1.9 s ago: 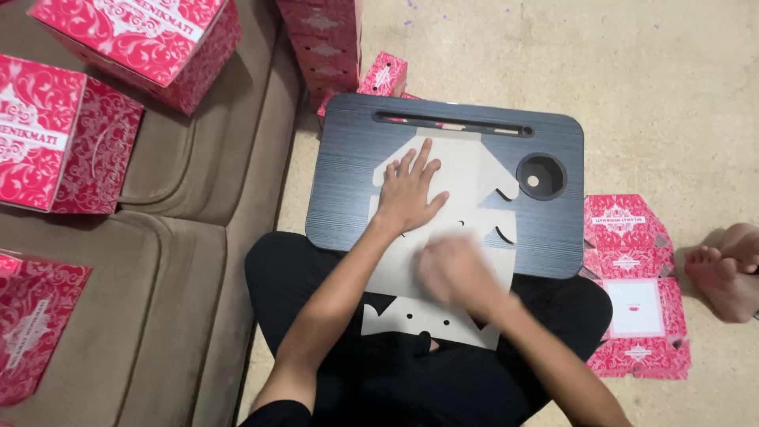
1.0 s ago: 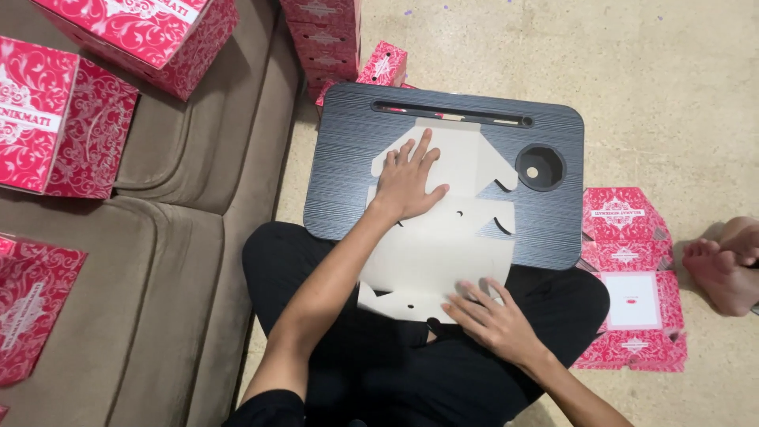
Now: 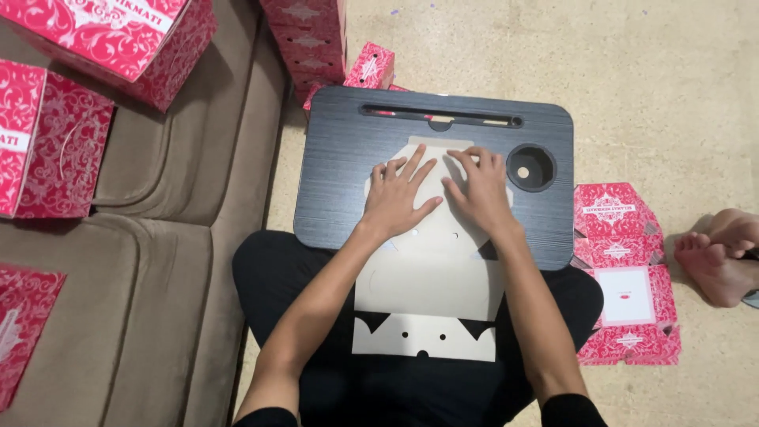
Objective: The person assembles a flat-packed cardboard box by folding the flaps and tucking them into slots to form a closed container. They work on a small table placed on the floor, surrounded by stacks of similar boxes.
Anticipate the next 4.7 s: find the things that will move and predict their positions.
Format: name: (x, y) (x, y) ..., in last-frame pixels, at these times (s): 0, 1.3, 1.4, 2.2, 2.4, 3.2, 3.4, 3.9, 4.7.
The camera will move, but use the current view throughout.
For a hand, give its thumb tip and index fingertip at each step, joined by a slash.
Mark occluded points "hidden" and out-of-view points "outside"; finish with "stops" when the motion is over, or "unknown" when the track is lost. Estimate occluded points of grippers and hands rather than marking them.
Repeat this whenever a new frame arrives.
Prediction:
right hand: (444, 179)/(450, 153) (445, 177)/(454, 151) (445, 177)/(453, 155) (429, 167)/(432, 153) (452, 166)/(449, 154) (446, 161)/(446, 151) (464, 165)/(462, 155) (437, 164)/(445, 144) (484, 178)/(479, 160)

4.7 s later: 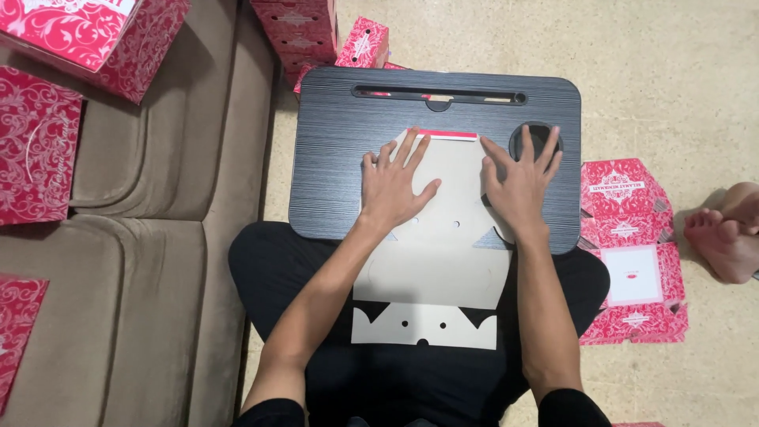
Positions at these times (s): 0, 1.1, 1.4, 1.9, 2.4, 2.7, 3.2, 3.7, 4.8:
left hand: (438, 182)/(428, 139) (472, 191)/(442, 148) (447, 165)/(438, 143) (450, 169)/(457, 144) stops
right hand: (485, 160)/(480, 141) (524, 167)/(508, 138) (493, 171)/(474, 154) (481, 157)/(480, 142) (474, 130)/(499, 102) (471, 131)/(507, 92) (468, 174)/(495, 113) (487, 139)/(508, 99) (468, 177)/(485, 119)

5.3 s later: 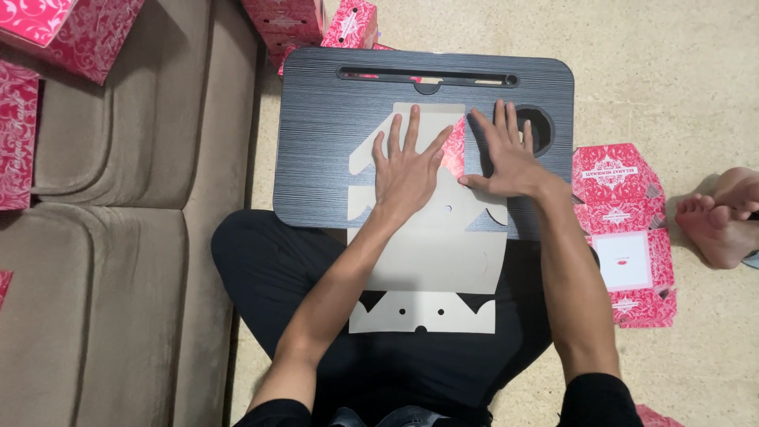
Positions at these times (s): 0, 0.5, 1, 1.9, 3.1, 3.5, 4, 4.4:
left hand: (440, 151)/(450, 131) (422, 146)/(422, 110) (430, 145)/(424, 117) (373, 145)/(353, 157) (400, 147)/(403, 131) (401, 148)/(403, 131) (405, 154)/(401, 136) (410, 191)/(401, 136)
right hand: (458, 184)/(471, 110) (432, 194)/(436, 200) (420, 180)/(431, 144) (415, 186)/(433, 146) (424, 169)/(436, 146) stops

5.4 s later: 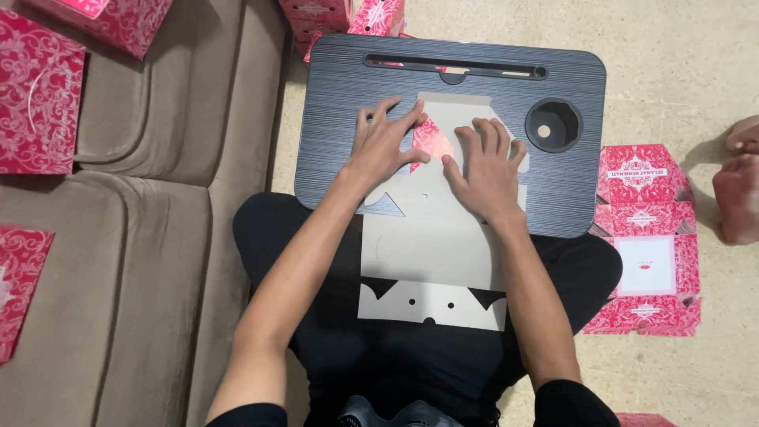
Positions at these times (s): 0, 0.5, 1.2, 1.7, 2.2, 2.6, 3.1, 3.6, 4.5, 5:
flat die-cut cardboard box with pink patterned outside: (441, 212) (441, 212) (441, 211) (445, 207) (441, 192) stops
left hand: (431, 164)/(422, 105) (427, 153)/(424, 127) (427, 178)/(427, 121) (414, 155)/(412, 108) (395, 133)/(395, 111) (386, 135)/(404, 149) (416, 165)/(414, 150) (447, 194)/(461, 167) (458, 179)/(467, 161) (457, 174)/(477, 154)
right hand: (444, 158)/(458, 134) (444, 157)/(458, 134) (449, 151)/(459, 133) (468, 158)/(509, 119) (508, 129)/(521, 108) (510, 153)/(506, 160) (510, 174)/(487, 172) (492, 154)/(486, 147) (409, 116)/(446, 51) (455, 122)/(489, 55)

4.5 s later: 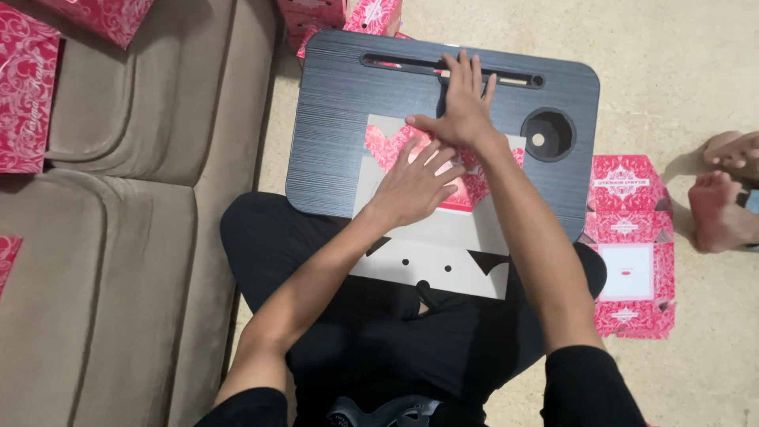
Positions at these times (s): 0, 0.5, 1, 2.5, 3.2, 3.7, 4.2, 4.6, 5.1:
left hand: (454, 187)/(463, 169) (453, 182)/(474, 162) (456, 182)/(473, 162) (458, 186)/(473, 159) (462, 198)/(458, 175) (469, 208)/(471, 164) stops
right hand: (406, 121)/(445, 56) (453, 130)/(489, 63) (479, 132)/(476, 75) (468, 128)/(492, 89) (403, 119)/(435, 72) (459, 134)/(499, 91) (404, 118)/(448, 63) (428, 124)/(483, 60) (474, 138)/(516, 92)

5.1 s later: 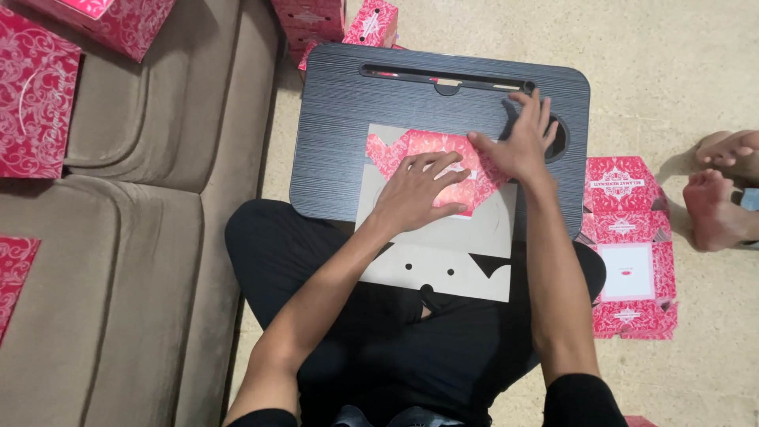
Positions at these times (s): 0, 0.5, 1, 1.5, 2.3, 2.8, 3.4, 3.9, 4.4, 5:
flat die-cut cardboard box with pink patterned outside: (438, 199) (439, 200) (437, 196) (441, 175) stops
left hand: (466, 209)/(461, 178) (464, 220)/(464, 178) (476, 171)/(474, 147) (476, 184)/(475, 162) (447, 165)/(453, 132) (451, 177)/(451, 154) (463, 176)/(464, 142) stops
right hand: (472, 142)/(511, 97) (471, 212)/(526, 161) (469, 213)/(518, 163) (472, 208)/(506, 169) (460, 191)/(473, 149) (471, 139)/(504, 100) (468, 165)/(503, 96) (470, 140)/(523, 89) (470, 165)/(502, 101) (471, 139)/(516, 93)

